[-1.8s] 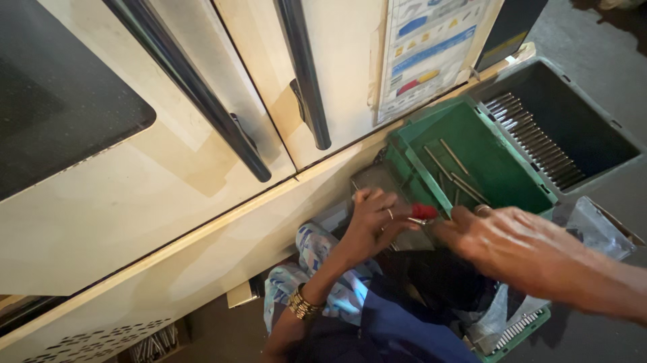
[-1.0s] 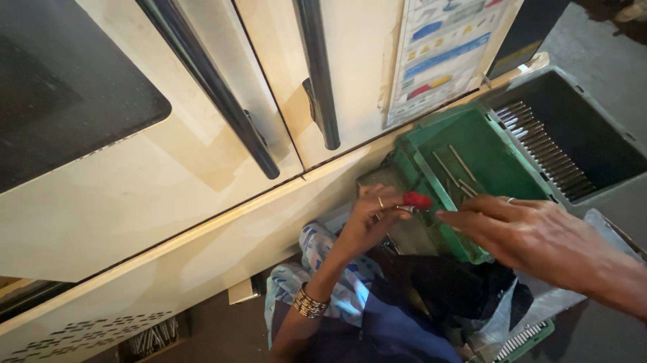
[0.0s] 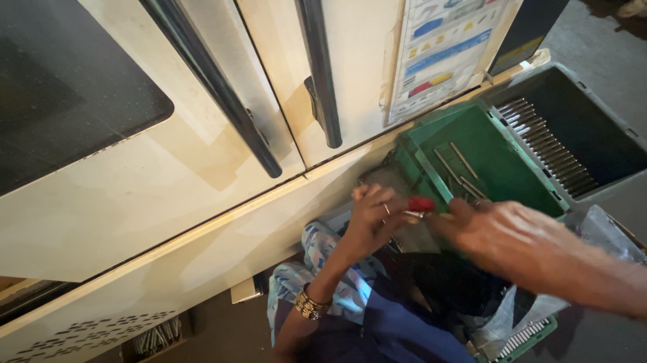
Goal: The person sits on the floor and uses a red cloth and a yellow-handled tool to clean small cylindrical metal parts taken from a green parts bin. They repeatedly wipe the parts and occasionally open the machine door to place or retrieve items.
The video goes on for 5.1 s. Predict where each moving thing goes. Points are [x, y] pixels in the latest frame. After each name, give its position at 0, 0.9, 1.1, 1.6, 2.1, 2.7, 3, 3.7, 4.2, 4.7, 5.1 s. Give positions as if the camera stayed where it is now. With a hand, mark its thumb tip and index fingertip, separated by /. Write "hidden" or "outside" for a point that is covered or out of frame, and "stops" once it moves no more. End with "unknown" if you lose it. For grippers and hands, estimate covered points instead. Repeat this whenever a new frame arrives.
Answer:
yellow-handled deburring tool: [485, 226] [488, 219] [486, 227] [475, 221] [474, 217] [490, 228] [490, 223] [477, 214] [474, 217] [560, 253] [601, 271]
small metal tube: [408, 213] [404, 205] [407, 206] [407, 222] [400, 209] [406, 205] [403, 203] [410, 217] [399, 207] [413, 199] [460, 221]
left hand: [411, 221]/[414, 205] [409, 214]/[414, 201] [409, 214]/[416, 198] [407, 226]/[410, 215] [403, 219]/[407, 205] [408, 212]/[411, 202] [406, 210]/[408, 197] [410, 225]/[416, 209] [407, 214]/[406, 205] [413, 206]/[426, 200] [461, 229]/[471, 219]
right hand: [484, 243]/[452, 226] [470, 225]/[441, 200] [452, 227]/[442, 202] [450, 243]/[428, 239] [475, 243]/[431, 213] [454, 229]/[441, 198] [456, 232]/[433, 195] [446, 233]/[428, 229] [475, 231]/[441, 202] [525, 202]/[515, 191] [613, 242]/[620, 236]

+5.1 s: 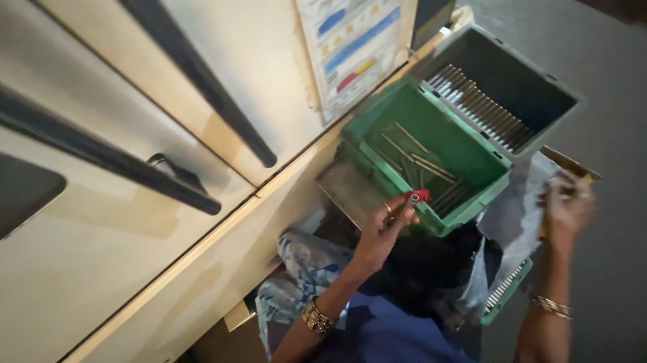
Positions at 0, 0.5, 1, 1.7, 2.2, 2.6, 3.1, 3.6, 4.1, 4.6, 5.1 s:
yellow-handled deburring tool: [546, 217] [521, 218] [499, 219] stops
sliding machine door with window: [81, 217] [81, 217] [81, 217] [81, 217] [81, 217] [66, 199] [88, 202] [90, 194] [58, 197] outside outside
small metal tube: [409, 203] [437, 208] [445, 208] [431, 199] [468, 166] [447, 165] [511, 95] [466, 102] hidden hidden hidden
left hand: [411, 211]/[420, 197] [442, 215]/[445, 197] [453, 217]/[451, 201] [444, 205]/[415, 177] [276, 165]/[200, 195] [168, 117]/[69, 162] [146, 138]/[79, 152] [146, 131]/[79, 142] [155, 138]/[102, 146] [150, 144]/[78, 147] [151, 144]/[66, 148]
right hand: [555, 181]/[560, 174] [506, 196]/[506, 192] [500, 198]/[509, 192] [443, 229]/[440, 214] [453, 173]/[453, 158] [433, 174]/[431, 164] [498, 91]/[509, 94] [451, 103]/[473, 106] [458, 92]/[497, 84] [474, 83]/[504, 83] [483, 85]/[510, 87]

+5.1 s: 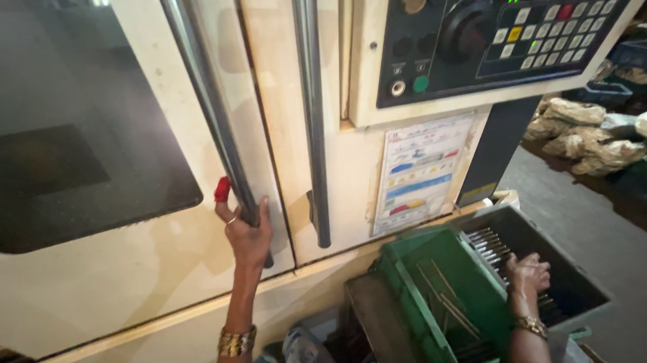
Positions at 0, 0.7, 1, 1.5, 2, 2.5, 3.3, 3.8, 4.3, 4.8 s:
sliding machine door with window: [142, 182] [101, 245] [91, 272] outside outside outside outside outside outside outside
small metal tube: hidden hidden hidden [436, 285] [358, 274] [222, 256] [207, 209] [164, 141] [171, 134] [159, 134]
small metal tube: hidden hidden hidden hidden [113, 160] [113, 160] [113, 160] [145, 140] [146, 139] [181, 135]
left hand: [263, 200]/[222, 186] [159, 217]/[127, 210] [91, 239]/[85, 248] [1, 265]/[0, 266] outside outside outside outside outside outside
right hand: [508, 246]/[533, 256] [486, 226]/[492, 222] [442, 286]/[454, 288] [428, 294]/[433, 295] [406, 254]/[408, 244] [273, 258]/[275, 243] [231, 196]/[225, 205] [186, 123]/[185, 130] [202, 119]/[185, 131] [193, 119]/[198, 126]

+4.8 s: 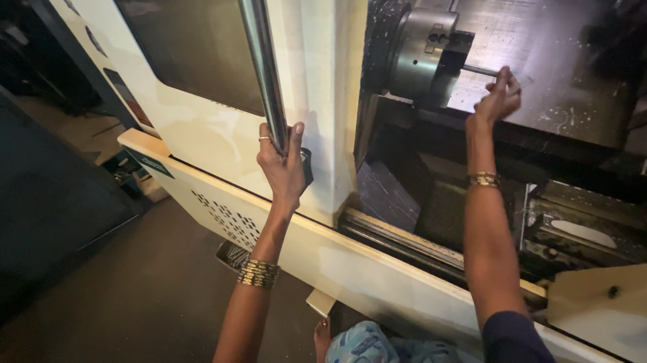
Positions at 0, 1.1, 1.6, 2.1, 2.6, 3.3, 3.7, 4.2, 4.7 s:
sliding machine door with window: [233, 111] [229, 118] [222, 117] [240, 117] [266, 122] [380, 167] [475, 199] [569, 230] [504, 222]
small metal tube: [481, 71] [463, 75] [454, 77] [454, 77] [454, 77] hidden hidden hidden hidden
small metal tube: [514, 87] [475, 87] [469, 114] outside hidden outside outside outside outside
left hand: [299, 125]/[290, 136] [296, 122]/[285, 136] [296, 122]/[284, 134] [264, 108]/[257, 116] [278, 117]/[271, 121] [441, 188]/[414, 175] [544, 227]/[506, 196] [623, 260]/[570, 215] outside/[565, 339]
right hand: [509, 62]/[501, 72] [459, 96]/[465, 83] [452, 119]/[453, 102] [641, 246]/outside outside outside outside outside outside

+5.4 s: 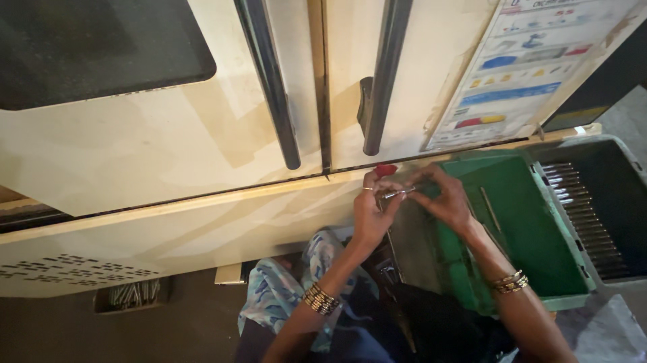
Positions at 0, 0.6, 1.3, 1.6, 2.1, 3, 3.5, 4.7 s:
small metal tube: [397, 193] [395, 188] [411, 188] stops
left hand: [401, 194]/[387, 172] [404, 196]/[376, 173] [408, 204]/[384, 176] [407, 206]/[382, 177] stops
right hand: [409, 193]/[415, 177] [406, 196]/[403, 181] [418, 180]/[412, 176] [413, 186]/[414, 169] [406, 191]/[410, 163] [407, 189]/[417, 158] [412, 185]/[417, 163] [418, 183]/[413, 164]

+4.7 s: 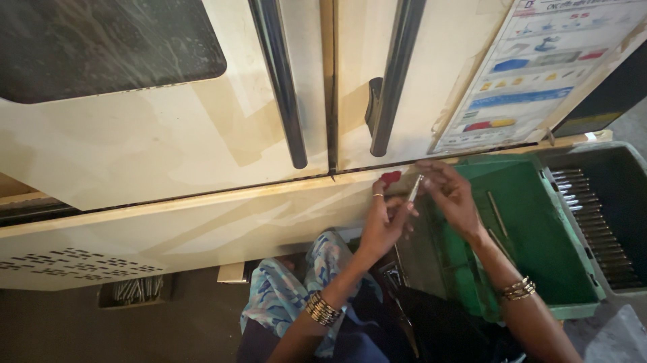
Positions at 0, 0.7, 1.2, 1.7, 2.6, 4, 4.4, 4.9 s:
yellow-handled deburring tool: hidden hidden [593, 342] [593, 342] [452, 270] [425, 278] [440, 258] [464, 266]
small metal tube: [414, 190] [403, 205] [430, 225] [437, 242] [420, 233] [395, 236] [407, 233] [416, 252]
left hand: [410, 204]/[392, 181] [397, 211]/[388, 191] [423, 234]/[420, 212] [429, 244]/[436, 227] [410, 248]/[406, 207] [398, 243]/[387, 240] [404, 253]/[374, 212] [417, 262]/[382, 216]
right hand: [427, 183]/[422, 164] [569, 239]/[563, 236] [584, 353]/[591, 353] [573, 343]/[576, 346] [445, 275]/[447, 248] [413, 264]/[419, 245] [432, 261]/[442, 239] [422, 265]/[429, 236]

